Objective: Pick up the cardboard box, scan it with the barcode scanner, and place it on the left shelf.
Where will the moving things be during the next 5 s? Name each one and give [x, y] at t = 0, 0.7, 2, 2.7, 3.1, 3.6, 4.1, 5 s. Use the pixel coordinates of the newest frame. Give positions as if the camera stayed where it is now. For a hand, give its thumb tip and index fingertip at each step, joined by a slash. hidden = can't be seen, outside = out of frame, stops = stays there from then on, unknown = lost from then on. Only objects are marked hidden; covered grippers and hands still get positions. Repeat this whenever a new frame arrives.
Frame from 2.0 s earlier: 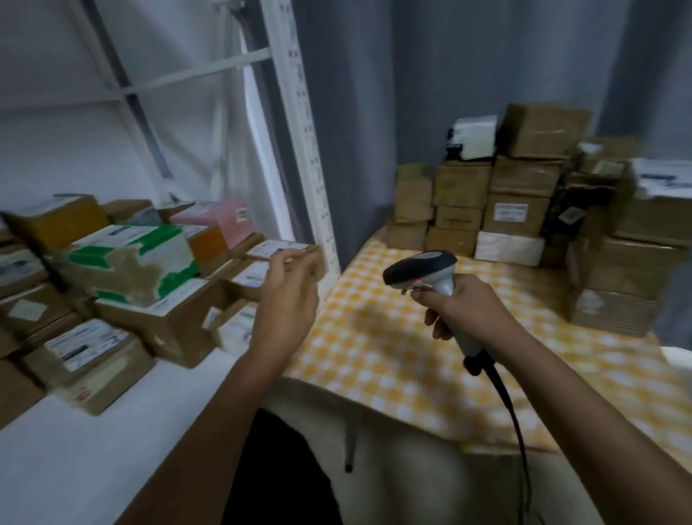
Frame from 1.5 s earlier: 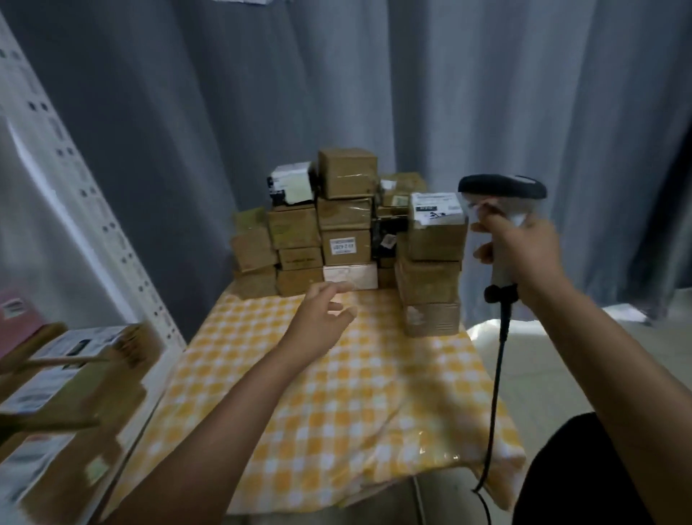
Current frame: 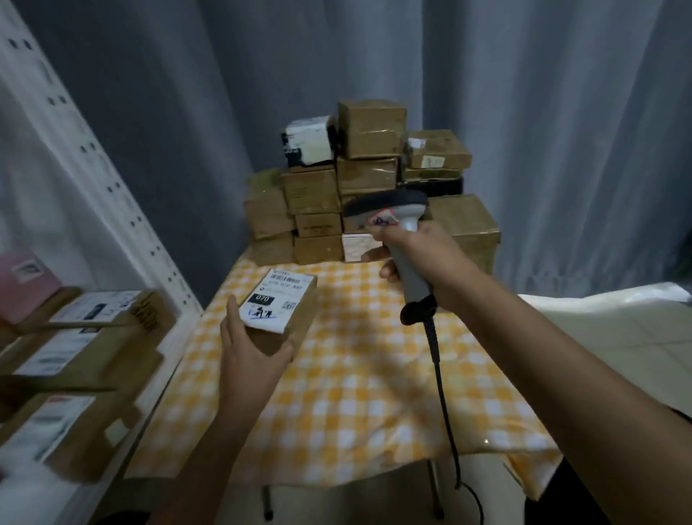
gray and black barcode scanner: [400, 233] [319, 283] [310, 296] [321, 294] [301, 300] [252, 340] [253, 346] [498, 215]
cardboard box with 070 label: [280, 310] [279, 340] [260, 333] [261, 335] [188, 331] [9, 428] [9, 408] [9, 407]
left hand: [295, 334]/[232, 292] [270, 340]/[276, 334] [270, 353]/[247, 352] [271, 353]/[246, 350] [196, 365]/[172, 354] [8, 420]/outside [42, 424]/outside [370, 313]/[366, 299]
right hand: [374, 228]/[371, 233] [298, 282]/[295, 293] [283, 298]/[291, 317] [294, 298]/[304, 315] [270, 301]/[270, 308] [218, 346]/[217, 357] [221, 355]/[221, 362] [476, 201]/[481, 215]

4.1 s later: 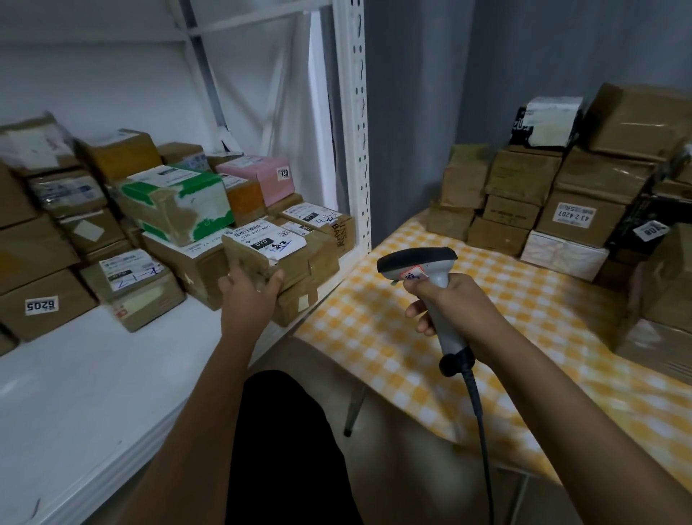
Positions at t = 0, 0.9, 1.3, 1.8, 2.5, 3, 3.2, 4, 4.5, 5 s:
gray and black barcode scanner: [432, 286] outside outside outside [580, 313] [552, 322] [542, 325] [532, 314] [538, 315] [538, 318]
cardboard box with 032 label: [666, 277] [666, 277] outside [660, 265] [480, 294] [461, 274] [443, 269] stops
left hand: [280, 272]/[235, 260] [544, 314]/[544, 300] [681, 278]/[630, 235] [645, 270]/[588, 230] [439, 283]/[433, 267] [438, 290]/[421, 285] [423, 287]/[418, 294] [434, 311]/[429, 298] stops
right hand: [406, 281]/[402, 287] outside outside outside [557, 293]/[548, 300] [532, 305]/[523, 307] [520, 309]/[512, 313] [504, 302]/[501, 326] stops

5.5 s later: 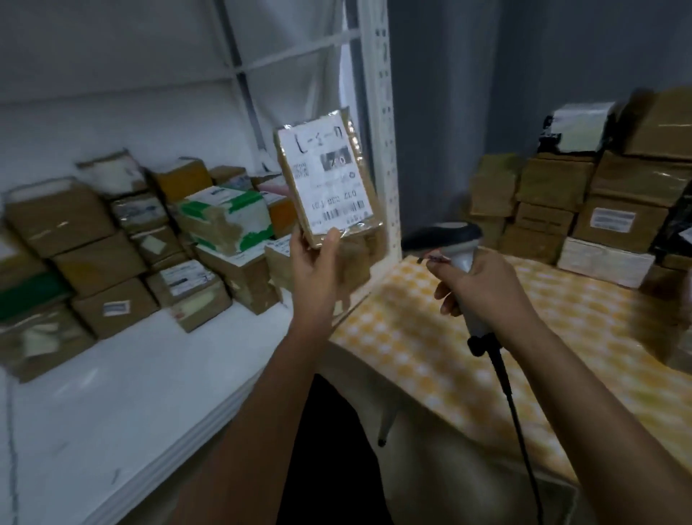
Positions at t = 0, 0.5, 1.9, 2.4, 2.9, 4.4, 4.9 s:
gray and black barcode scanner: [456, 262] [350, 304] [408, 304] outside outside [637, 263] [638, 262]
cardboard box with 032 label: [328, 178] [124, 277] [173, 257] stops
cardboard box with pink-edged 15H label: [681, 341] [681, 341] [681, 341] [681, 341] [681, 341] [543, 265] [541, 267]
left hand: [333, 230]/[312, 219] [118, 298]/[134, 305] [299, 303]/[295, 273] [521, 330]/[529, 309] [677, 296]/[643, 313] [527, 303]/[504, 283] [527, 306]/[494, 282]
right hand: [430, 259]/[432, 275] [328, 309]/[338, 326] [389, 304]/[392, 316] outside outside [605, 253]/[599, 272] [609, 252]/[600, 271]

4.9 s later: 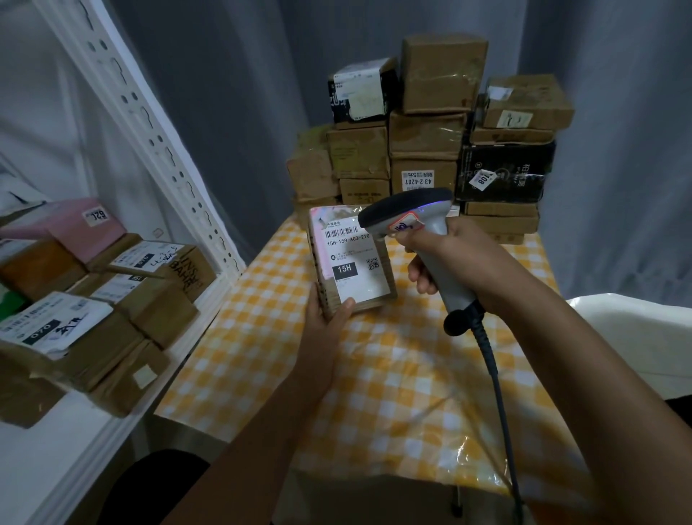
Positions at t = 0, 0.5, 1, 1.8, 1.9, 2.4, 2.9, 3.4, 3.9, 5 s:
gray and black barcode scanner: [426, 236] [414, 252] [289, 265] [31, 420] [35, 421] [50, 419] [135, 397] [505, 233] [505, 94] [452, 151]
cardboard box with pink-edged 15H label: [353, 259] [344, 259] [132, 208] outside outside outside outside stops
left hand: [358, 299]/[330, 276] [346, 298]/[337, 280] [125, 282]/[95, 258] outside outside outside [3, 428]/outside [275, 307]/[281, 276] [345, 209]/[342, 180] [360, 88]/[317, 63]
right hand: [398, 233]/[399, 252] [386, 247]/[386, 267] [253, 267]/[262, 288] outside/[24, 467] outside/[27, 464] [7, 444]/[46, 453] [98, 418]/[123, 426] [463, 256]/[494, 269] [467, 89]/[477, 104] [427, 148]/[427, 160]

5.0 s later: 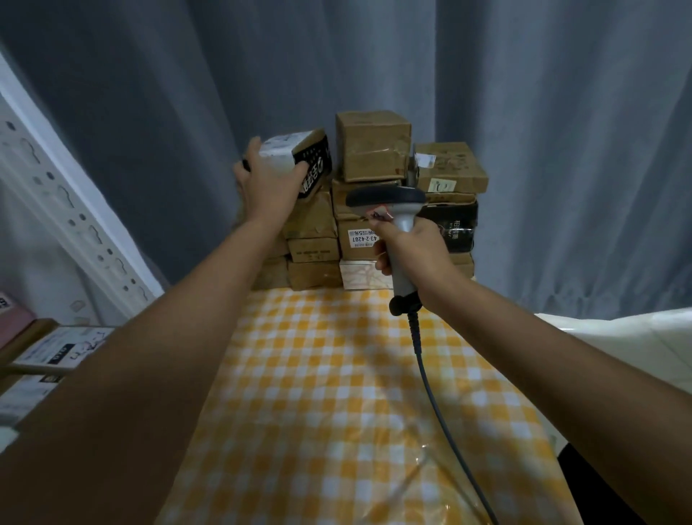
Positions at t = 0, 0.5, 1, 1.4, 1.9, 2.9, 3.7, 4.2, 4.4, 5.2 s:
gray and black barcode scanner: [396, 224] [346, 281] [351, 344] [348, 364] [350, 377] [371, 406] [152, 468] [138, 524] [148, 518] [227, 492]
black, white and brown box: [292, 162] [262, 345] [278, 365] [284, 365] [284, 368] [289, 364] outside outside outside outside
left hand: [302, 163]/[257, 139] [268, 378]/[216, 332] [268, 370]/[266, 370] [290, 397]/[259, 361] [298, 417]/[279, 397] [310, 411]/[270, 380] outside outside outside outside
right hand: [372, 221]/[374, 233] [320, 276]/[322, 288] [327, 335]/[327, 352] [326, 356]/[325, 377] [321, 375]/[327, 394] [338, 401]/[341, 425] [104, 491]/[128, 490] outside outside [186, 513]/[204, 521]

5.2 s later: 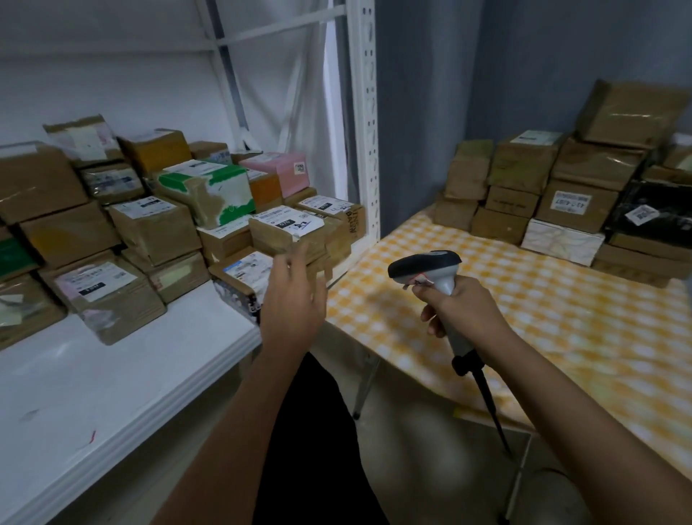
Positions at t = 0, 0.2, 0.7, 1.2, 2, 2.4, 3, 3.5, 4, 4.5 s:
gray and black barcode scanner: [439, 288] [487, 314] outside outside outside outside [540, 212] [523, 246] [524, 227] [532, 218]
taped brown box with blue-marked label: [630, 114] [630, 114] [630, 114] [630, 114] [642, 103] [619, 74] [439, 259] [436, 265] [446, 264] [447, 262]
left hand: [319, 275]/[304, 242] [398, 279]/[389, 243] [515, 286]/[515, 250] [536, 223]/[535, 192] [685, 105]/[641, 73] [622, 74]/[597, 56] [419, 229]/[425, 242] [437, 284]/[412, 239] [440, 255]/[407, 240] [440, 252]/[417, 241]
right hand: [416, 285]/[418, 299] [462, 309]/[461, 323] outside outside outside outside [520, 208]/[519, 225] [504, 241]/[504, 255] [507, 228]/[508, 242] [517, 220]/[515, 235]

